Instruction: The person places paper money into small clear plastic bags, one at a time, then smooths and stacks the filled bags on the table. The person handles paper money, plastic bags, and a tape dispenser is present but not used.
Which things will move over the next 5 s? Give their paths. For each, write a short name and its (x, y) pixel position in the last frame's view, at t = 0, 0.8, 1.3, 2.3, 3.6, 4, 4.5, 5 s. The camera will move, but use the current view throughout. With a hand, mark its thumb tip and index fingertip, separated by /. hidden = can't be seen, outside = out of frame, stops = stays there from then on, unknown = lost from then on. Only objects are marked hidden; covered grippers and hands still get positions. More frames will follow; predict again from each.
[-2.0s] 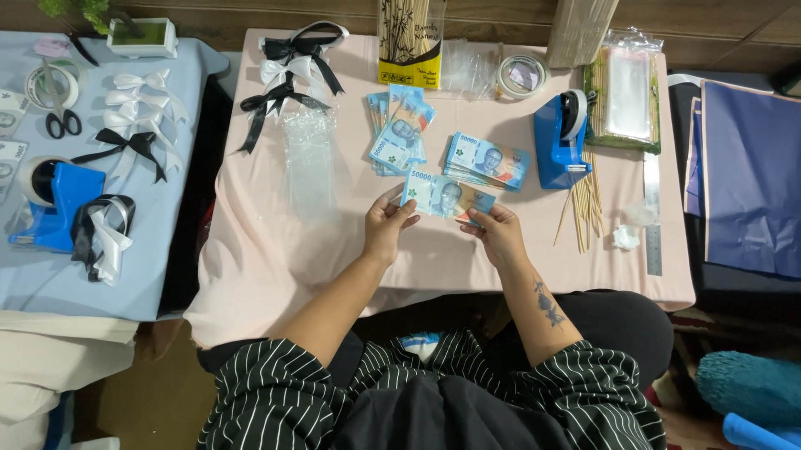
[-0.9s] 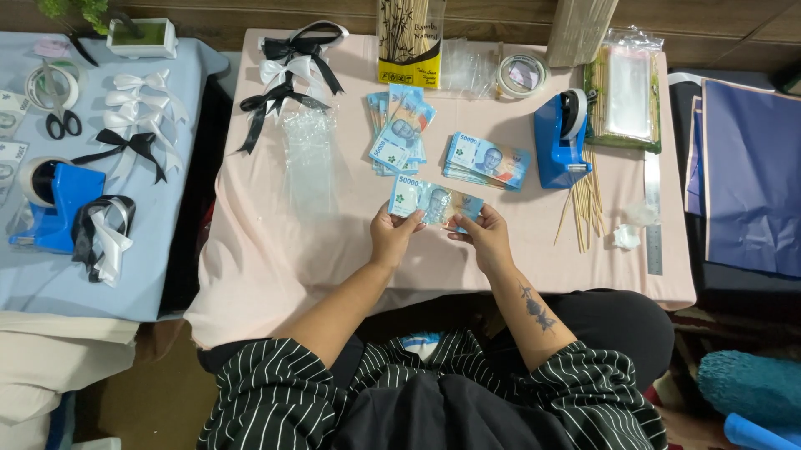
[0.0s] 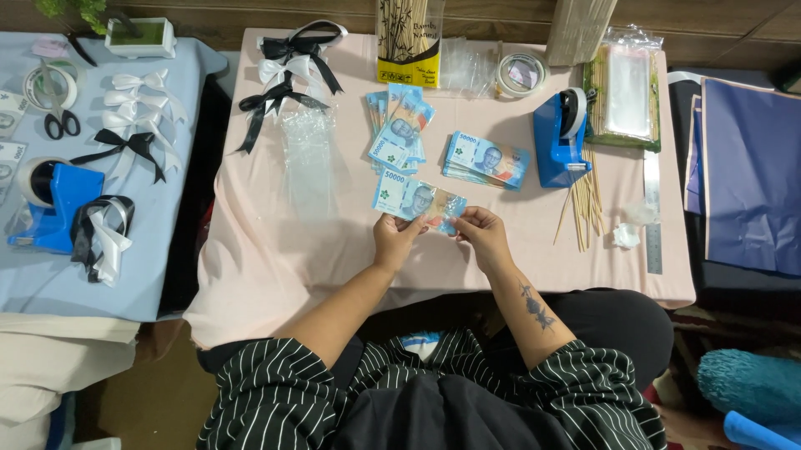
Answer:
blue banknote in clear plastic bag: (419, 201) (411, 203) (409, 203) (402, 198) (430, 204) (427, 218) stops
left hand: (427, 216)/(414, 213) (441, 224)/(428, 228) (440, 228)/(429, 227) (421, 204)/(416, 210) (389, 199)/(388, 192) (383, 223)/(399, 224) (411, 231)/(412, 218) (411, 232)/(414, 218)
right hand: (452, 221)/(456, 215) (448, 223)/(456, 214) (448, 221)/(452, 219) (439, 230)/(439, 217) (478, 216)/(485, 195) (479, 218)/(472, 219) (482, 233)/(467, 219) (453, 218)/(461, 190)

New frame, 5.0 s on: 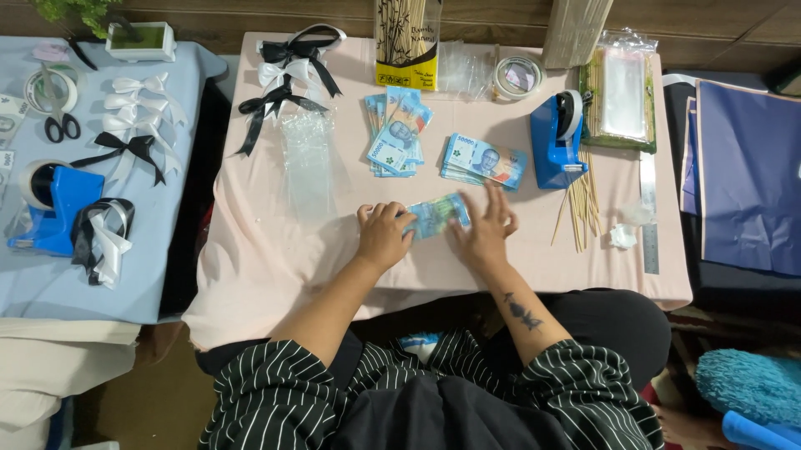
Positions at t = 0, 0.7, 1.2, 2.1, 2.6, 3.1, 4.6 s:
blue banknote in clear plastic bag: (427, 219) (423, 222) (410, 225) (410, 225) (410, 225) (409, 225) (426, 241)
left hand: (409, 233)/(413, 219) (410, 237)/(413, 215) (438, 249)/(439, 214) (439, 255)/(437, 217) (437, 256)/(439, 212) (436, 256)/(437, 215) (405, 235)/(406, 230)
right hand: (451, 218)/(459, 191) (429, 240)/(441, 209) (440, 240)/(452, 206) (430, 254)/(444, 207) (425, 257)/(441, 208) (428, 253)/(443, 208) (462, 229)/(471, 202)

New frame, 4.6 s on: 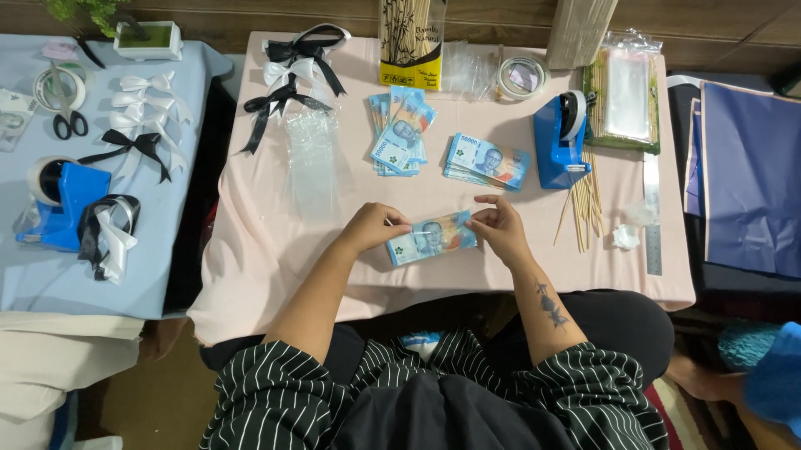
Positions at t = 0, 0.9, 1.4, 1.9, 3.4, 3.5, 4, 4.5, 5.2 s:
blue banknote in clear plastic bag: (431, 238) (407, 136) (406, 127) stops
small clear plastic bag: hidden hidden (313, 169) (318, 176) (411, 241) (411, 241) (435, 241) (441, 238) (431, 230)
left hand: (410, 232)/(410, 227) (390, 151)/(386, 143) (313, 200)/(317, 190) (343, 186)/(348, 185) (433, 239)/(440, 232) (435, 238)/(442, 232) (439, 241)/(440, 235) (424, 230)/(421, 232) (444, 235)/(453, 224)
right hand: (466, 226)/(475, 200) (473, 217)/(473, 208) (473, 216)/(473, 208) (473, 216)/(474, 208) (438, 235)/(442, 231) (440, 235)/(443, 233) (465, 221)/(464, 221) (481, 216)/(479, 220) (463, 218)/(459, 221)

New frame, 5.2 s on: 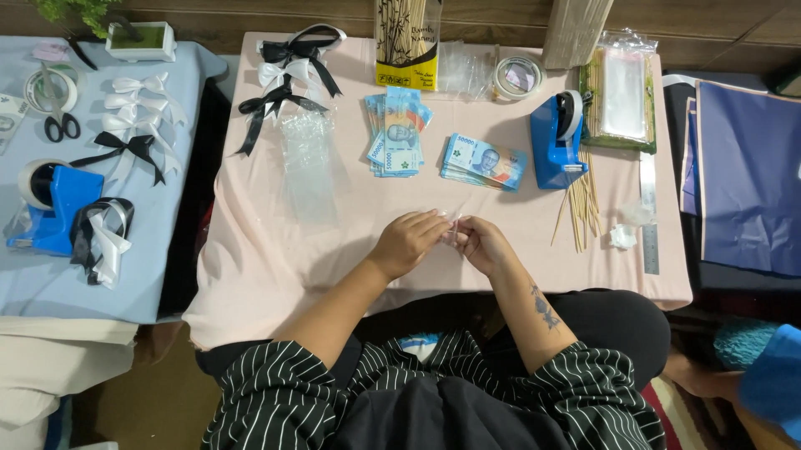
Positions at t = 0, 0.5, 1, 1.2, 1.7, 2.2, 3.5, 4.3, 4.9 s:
small clear plastic bag: (428, 233) (415, 237) (400, 236) (382, 231) (380, 233) (377, 235) (375, 259) (371, 254) (383, 259)
blue 50000 banknote: (487, 159) (487, 159) (486, 160) (484, 176) (481, 180) (475, 205) (446, 233) stops
left hand: (442, 238)/(450, 226) (433, 234)/(434, 220) (414, 221)/(412, 209) (409, 215)/(408, 203) (411, 218)/(410, 204) (412, 219)/(412, 200) (410, 239)/(411, 230) (407, 237)/(408, 232) (413, 243)/(417, 232)
right hand: (460, 221)/(456, 223) (443, 232)/(446, 225) (495, 205)/(501, 179) (485, 204)/(491, 194) (495, 199)/(522, 199) (502, 214)/(505, 209) (480, 229)/(474, 219) (489, 229)/(477, 219) (481, 232)/(471, 223)

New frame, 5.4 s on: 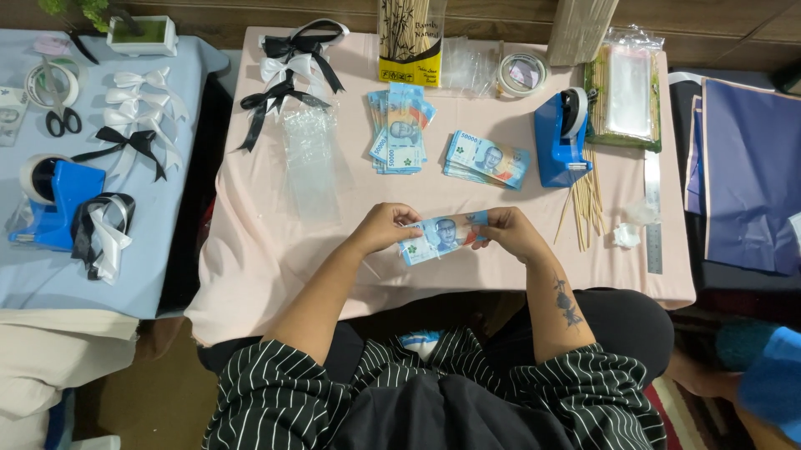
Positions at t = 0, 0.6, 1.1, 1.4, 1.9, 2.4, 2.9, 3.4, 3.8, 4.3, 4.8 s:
small clear plastic bag: (392, 251) (403, 241) (414, 228) (432, 177) (408, 200) (399, 194) (390, 192) (401, 195) (402, 200) (422, 208) (422, 197)
blue 50000 banknote: (443, 235) (435, 231) (438, 222) (452, 190) (430, 208) (425, 200) (420, 199) (413, 199) (408, 201) (424, 208) (422, 197)
left hand: (420, 236)/(421, 222) (415, 222)/(423, 210) (422, 212)/(418, 175) (439, 220)/(429, 212) (421, 203)/(410, 198) (418, 207)/(399, 193) (426, 208)/(409, 198) (432, 208)/(417, 196) (444, 217)/(434, 216) (407, 197)/(391, 185) (392, 189)/(388, 185)
right hand: (471, 231)/(465, 223) (462, 231)/(457, 221) (463, 219)/(465, 215) (468, 206)/(472, 201) (443, 219)/(449, 212) (449, 211)/(448, 203) (446, 214)/(449, 207) (448, 218)/(451, 212) (444, 220)/(450, 208) (458, 218)/(467, 212) (499, 204)/(476, 185)

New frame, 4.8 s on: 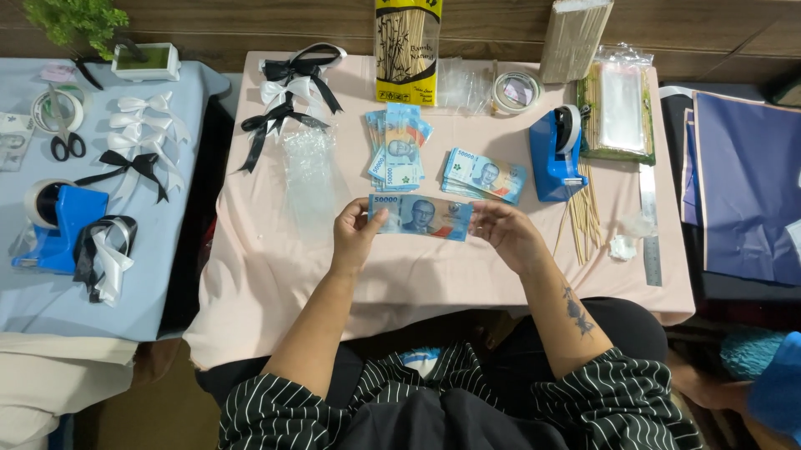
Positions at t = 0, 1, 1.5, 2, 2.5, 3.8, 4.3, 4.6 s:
small clear plastic bag: (419, 216) (427, 231) (425, 229) (403, 238) stops
blue 50000 banknote: (419, 216) (427, 231) (425, 229) (403, 238) stops
left hand: (389, 209)/(385, 205) (398, 243)/(399, 242) (395, 243)/(397, 239) (426, 244)/(423, 219) (423, 246)/(427, 222) (430, 254)/(433, 220) (429, 254)/(432, 220) (431, 261)/(420, 216)
right hand: (496, 223)/(472, 203) (406, 257)/(414, 218) (439, 244)/(450, 216) (413, 259)/(424, 227) (439, 253)/(464, 214) (418, 271)/(436, 222) (431, 288)/(436, 247) (431, 274)/(437, 249)

